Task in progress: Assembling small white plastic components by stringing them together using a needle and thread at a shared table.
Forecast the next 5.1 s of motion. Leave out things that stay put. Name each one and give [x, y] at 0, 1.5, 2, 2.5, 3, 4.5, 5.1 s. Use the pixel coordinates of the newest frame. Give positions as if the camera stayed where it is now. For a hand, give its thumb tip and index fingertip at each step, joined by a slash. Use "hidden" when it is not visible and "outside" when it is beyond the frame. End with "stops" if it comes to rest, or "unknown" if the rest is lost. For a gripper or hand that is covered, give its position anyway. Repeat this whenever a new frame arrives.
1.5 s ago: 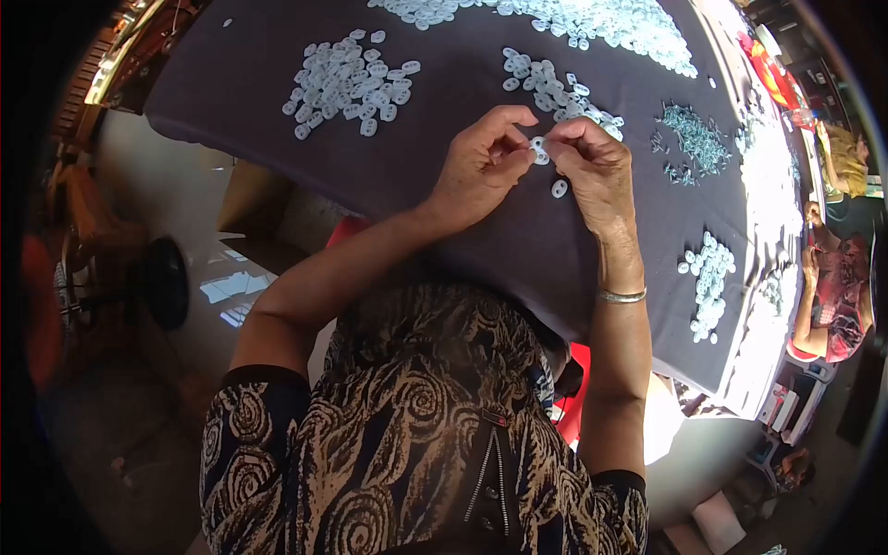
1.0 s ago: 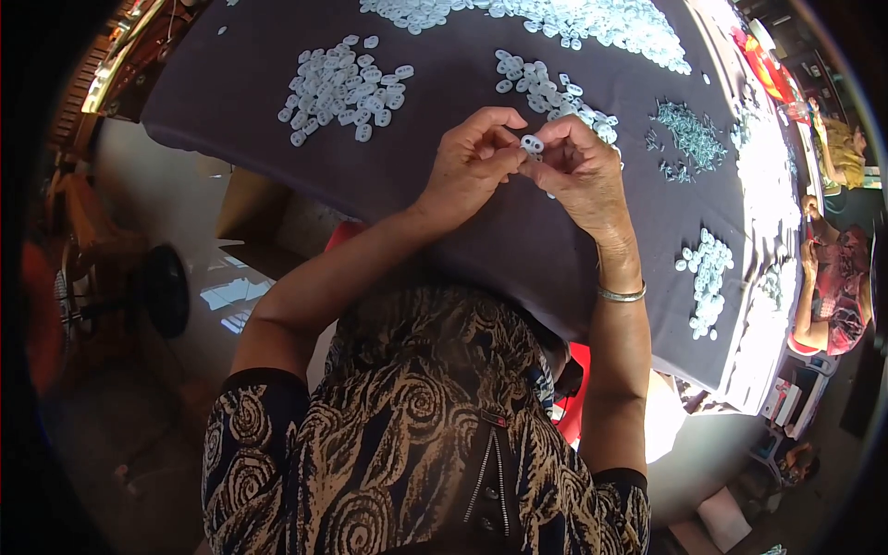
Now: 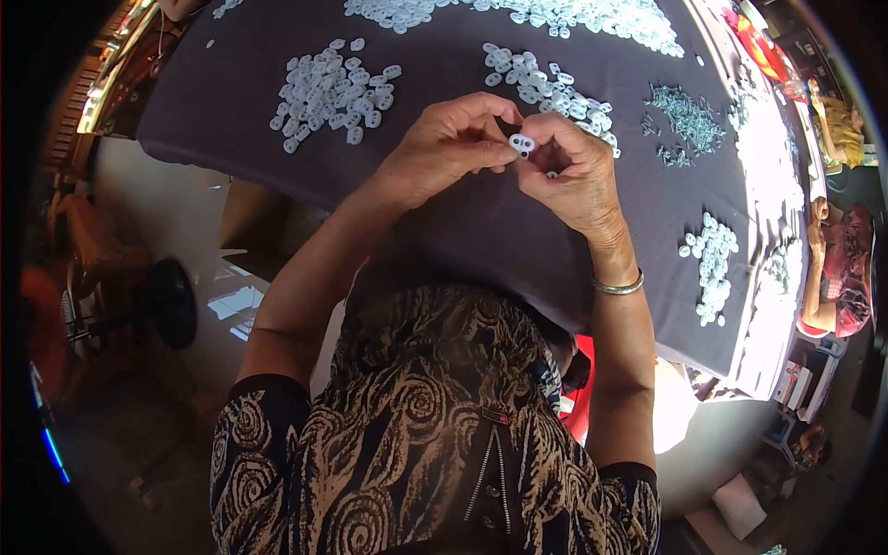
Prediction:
small white plastic insert: hidden hidden hidden [493, 136] [493, 136] [524, 129] [517, 138]
left hand: [511, 150]/[521, 125] [505, 148]/[527, 123] [493, 145]/[523, 122] [387, 80]/[386, 71] [478, 110]/[477, 98] [521, 148]/[519, 97] [510, 146]/[519, 99]
right hand: [523, 157]/[524, 139] [498, 166]/[515, 149] [490, 162]/[511, 160] [575, 113]/[578, 113] [529, 159]/[535, 145] [534, 127]/[530, 130] [530, 138]/[528, 143]

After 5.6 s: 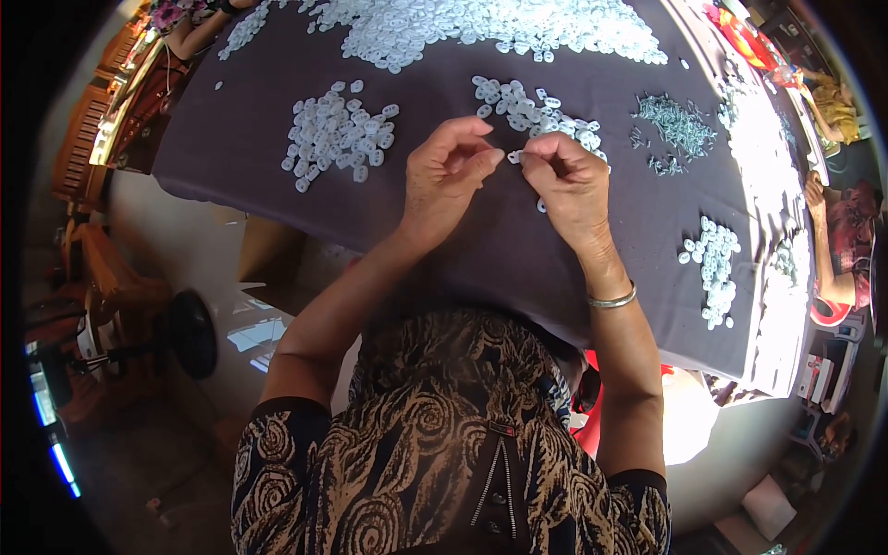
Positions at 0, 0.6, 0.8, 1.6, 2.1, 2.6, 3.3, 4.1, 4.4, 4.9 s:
small white plastic insert: [515, 157] [513, 164] [513, 167] [507, 166] [506, 160] [512, 173] [522, 183] [529, 178] stops
left hand: [497, 159]/[495, 128] [499, 163]/[513, 146] [499, 163]/[512, 150] [498, 165]/[492, 132] [498, 169]/[502, 146] [508, 174]/[509, 146] [518, 185]/[517, 156] [522, 181]/[520, 147] stops
right hand: [528, 156]/[528, 158] [518, 166]/[518, 163] [514, 170]/[521, 157] [514, 165]/[516, 170] [515, 171]/[518, 173] [651, 131]/[649, 134] [647, 136]/[652, 148] [543, 152]/[542, 151] [538, 163]/[533, 157] [534, 165]/[532, 166]

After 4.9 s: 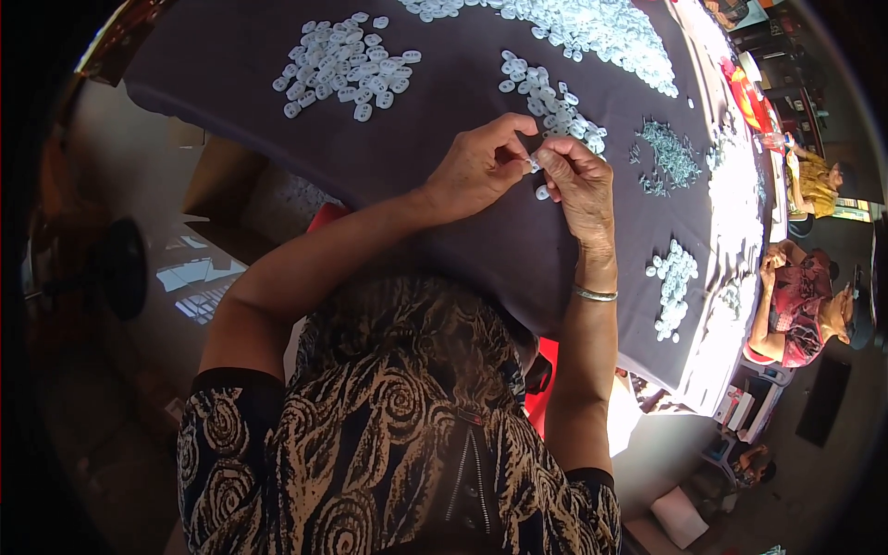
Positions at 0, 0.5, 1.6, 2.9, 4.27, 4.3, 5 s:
small white plastic insert: [534, 165] [531, 167] [519, 138] [532, 179] stops
white oval two-hole plastic cap: hidden hidden [566, 179] [561, 161] [537, 160] stops
tiny metal pin: [534, 158] [531, 161] [522, 130] hidden hidden hidden hidden
left hand: [524, 164]/[534, 132] [523, 165]/[533, 133] [511, 137]/[522, 104] [530, 177]/[542, 143] [520, 175]/[535, 135] stops
right hand: [542, 151]/[538, 151] [535, 154]/[535, 158] [574, 180]/[570, 183] [569, 158]/[559, 154] [548, 159]/[540, 155] stops

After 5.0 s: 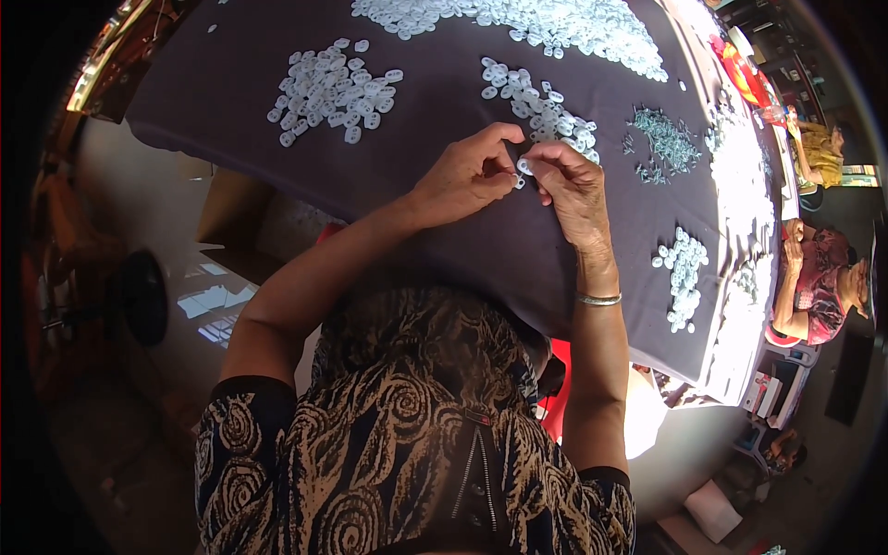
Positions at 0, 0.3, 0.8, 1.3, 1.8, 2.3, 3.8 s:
white oval two-hole plastic cap: [524, 165] [519, 171] [523, 171] [526, 174] [518, 188] [509, 177] hidden
left hand: [513, 180]/[523, 139] [510, 177]/[521, 139] [516, 176]/[525, 151] [521, 173]/[526, 144] [516, 178]/[537, 162] [508, 165]/[529, 150] [481, 145]/[500, 135]
right hand: [534, 162]/[529, 158] [529, 168]/[524, 164] [517, 186]/[522, 167] [516, 188]/[525, 160] [494, 194]/[521, 180] [498, 183]/[515, 174] [524, 177]/[533, 165]

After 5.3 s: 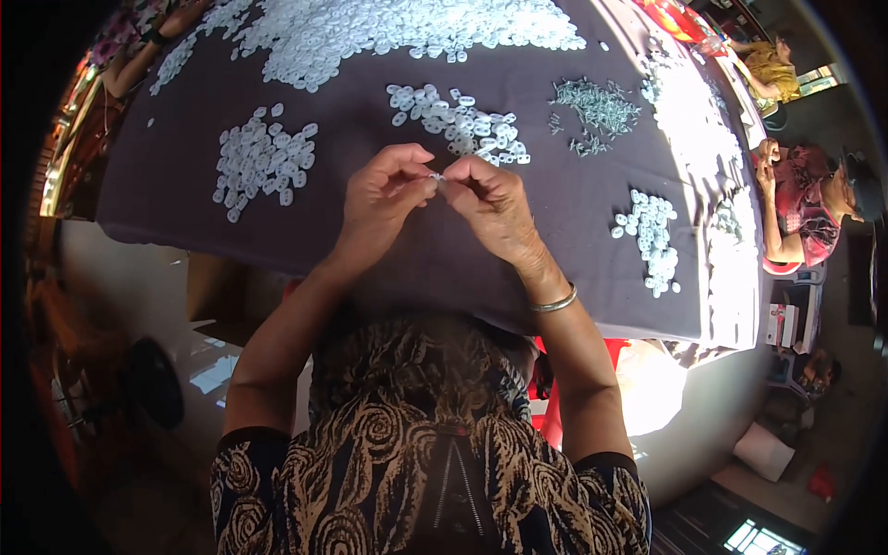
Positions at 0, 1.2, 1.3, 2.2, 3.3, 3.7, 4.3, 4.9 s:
left hand: [429, 184]/[428, 156] [445, 188]/[440, 167] [447, 188]/[441, 167] [442, 184]/[438, 156] [444, 184]/[441, 158] [444, 185]/[439, 159] [442, 183]/[434, 162] [428, 173]/[418, 149]
right hand: [448, 187]/[448, 190] [518, 126]/[514, 127] [502, 132]/[498, 134] [452, 159]/[450, 164] [451, 165]/[449, 170] [447, 171]/[446, 176] [447, 170]/[447, 174] [465, 181]/[458, 170]

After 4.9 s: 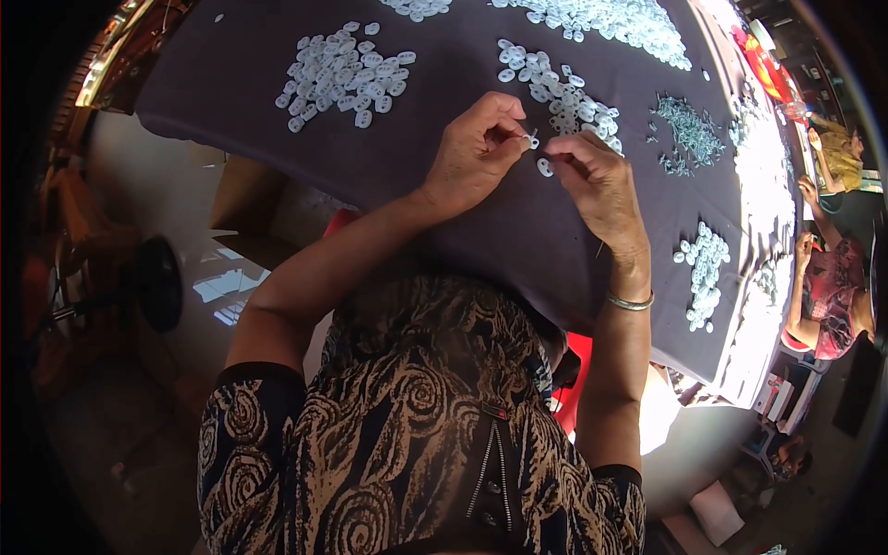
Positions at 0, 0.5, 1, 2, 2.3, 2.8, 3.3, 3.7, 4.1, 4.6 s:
small white plastic insert: [533, 142] [532, 137] [527, 129] [544, 167] [544, 173] [544, 175] [544, 177] [542, 176] hidden hidden
white oval two-hole plastic cap: [544, 166] [537, 161] [529, 155] [562, 146] [556, 152] [556, 157] [551, 162] [546, 167] stops
tiny metal pin: [534, 133] [531, 127] [527, 120] [547, 157] [548, 164] [547, 167] hidden hidden hidden hidden
left hand: [524, 141]/[523, 114] [521, 137]/[521, 115] [520, 131]/[517, 109] [539, 166]/[542, 132] [537, 171]/[547, 134] [534, 174]/[546, 139] [535, 176]/[548, 140] [534, 174]/[546, 136] [535, 171]/[540, 136] [531, 166]/[544, 144]
right hand: [557, 162]/[555, 149] [553, 168]/[548, 147] [551, 168]/[539, 152] [574, 144]/[562, 140] [563, 151]/[557, 148] [563, 156]/[558, 155] [557, 161]/[554, 161] [553, 165]/[546, 165] [538, 177]/[540, 161] [529, 181]/[538, 165]

